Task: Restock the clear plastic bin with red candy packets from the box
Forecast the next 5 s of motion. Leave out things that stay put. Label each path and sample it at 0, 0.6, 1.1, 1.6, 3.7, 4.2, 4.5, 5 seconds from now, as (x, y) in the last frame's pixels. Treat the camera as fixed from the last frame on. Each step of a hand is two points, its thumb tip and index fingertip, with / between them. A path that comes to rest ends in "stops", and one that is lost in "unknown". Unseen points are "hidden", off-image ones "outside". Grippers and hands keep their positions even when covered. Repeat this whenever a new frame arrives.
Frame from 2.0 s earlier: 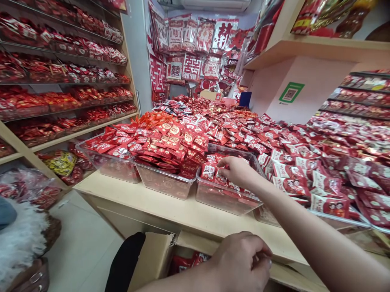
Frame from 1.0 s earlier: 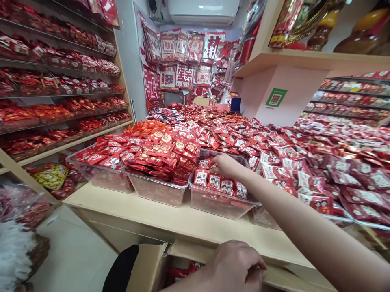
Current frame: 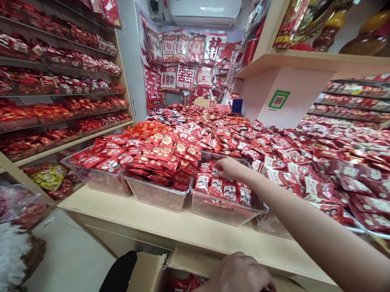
red candy packet with white label: hidden hidden hidden hidden outside (284, 239) (277, 237) (279, 252)
left hand: outside outside outside outside (271, 252)/(272, 258) (277, 228)/(269, 226) (266, 229)/(258, 224) (278, 246)/(275, 240)
right hand: (216, 174)/(216, 168) (221, 171)/(218, 166) (231, 167)/(229, 170) (227, 174)/(226, 172) outside (283, 222)/(275, 232) (274, 237)/(268, 235) (273, 242)/(272, 252)

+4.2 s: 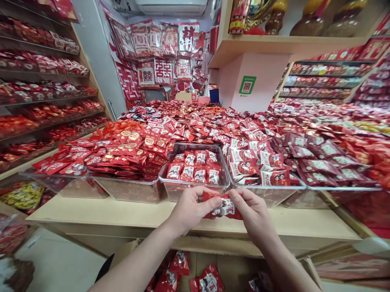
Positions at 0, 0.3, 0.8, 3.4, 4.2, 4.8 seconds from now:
red candy packet with white label: (222, 206) (220, 208) (219, 218) (180, 153) stops
red candy packet with white label: hidden hidden hidden outside (223, 223) (224, 206)
left hand: (224, 199)/(223, 200) (217, 202)/(216, 200) (224, 214)/(228, 210) (245, 280)/(251, 253) (227, 212)/(235, 210) (227, 213)/(228, 196)
right hand: (231, 194)/(229, 204) (225, 208)/(224, 208) (225, 212)/(227, 221) (250, 263)/(252, 280) (234, 212)/(238, 221) (231, 221)/(230, 207)

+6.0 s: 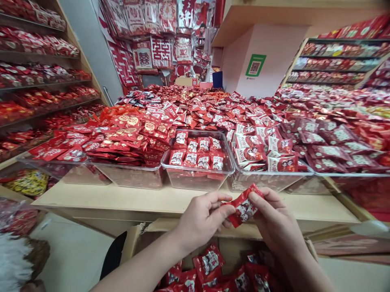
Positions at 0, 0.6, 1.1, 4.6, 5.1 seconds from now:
red candy packet with white label: (245, 206) (248, 208) (234, 217) (190, 142) (190, 142)
left hand: (236, 210)/(234, 202) (237, 212)/(233, 223) (242, 220)/(240, 200) (243, 235)/(242, 240) (220, 194)/(218, 181)
right hand: (251, 196)/(250, 199) (260, 192)/(258, 196) (242, 205)/(240, 199) unknown

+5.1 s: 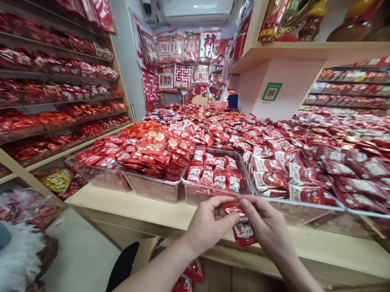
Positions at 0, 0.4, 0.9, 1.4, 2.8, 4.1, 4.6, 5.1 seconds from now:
red candy packet with white label: (241, 225) (238, 219) (241, 226) (239, 222) (217, 161) (222, 160) stops
left hand: (244, 217)/(240, 203) (232, 204)/(233, 201) (232, 204)/(234, 215) (242, 212)/(234, 208) (217, 168)/(216, 158) unknown
right hand: (243, 204)/(240, 203) (241, 218)/(236, 211) (249, 220)/(243, 226) (246, 222)/(243, 229) (222, 158)/(220, 163) unknown

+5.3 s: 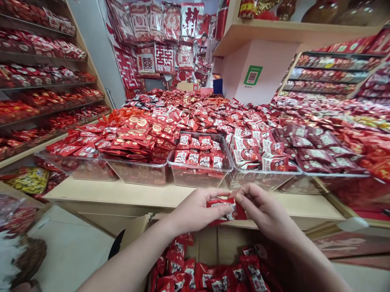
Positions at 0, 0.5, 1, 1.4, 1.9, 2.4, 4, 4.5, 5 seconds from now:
red candy packet with white label: (226, 209) (220, 191) (215, 191) (213, 193) (209, 191) (215, 181) (216, 141) stops
left hand: (234, 208)/(236, 193) (217, 180)/(216, 188) (221, 192)/(212, 183) (222, 197)/(210, 183) (214, 188)/(205, 178) (198, 176)/(202, 176) (228, 253)/(239, 256) (236, 250)/(246, 250) (217, 195)/(222, 192)
right hand: (238, 197)/(237, 202) (235, 181)/(232, 184) (231, 189)/(229, 189) (225, 194)/(228, 193) (220, 208)/(220, 191) (223, 188)/(219, 187) (229, 239)/(232, 248) unknown

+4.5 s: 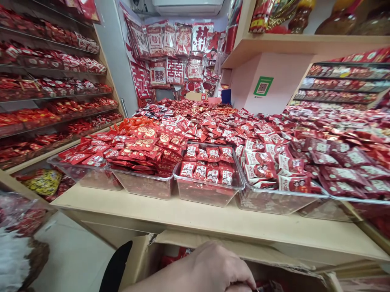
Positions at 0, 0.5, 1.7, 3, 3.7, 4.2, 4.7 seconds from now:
red candy packet with white label: hidden (244, 267) (232, 204) (230, 204) (228, 203) (221, 200) (207, 154)
left hand: outside (229, 220)/(234, 216) (236, 204)/(235, 201) (233, 206)/(232, 203) (228, 197)/(231, 197) (219, 189)/(217, 191) (213, 192)/(216, 193)

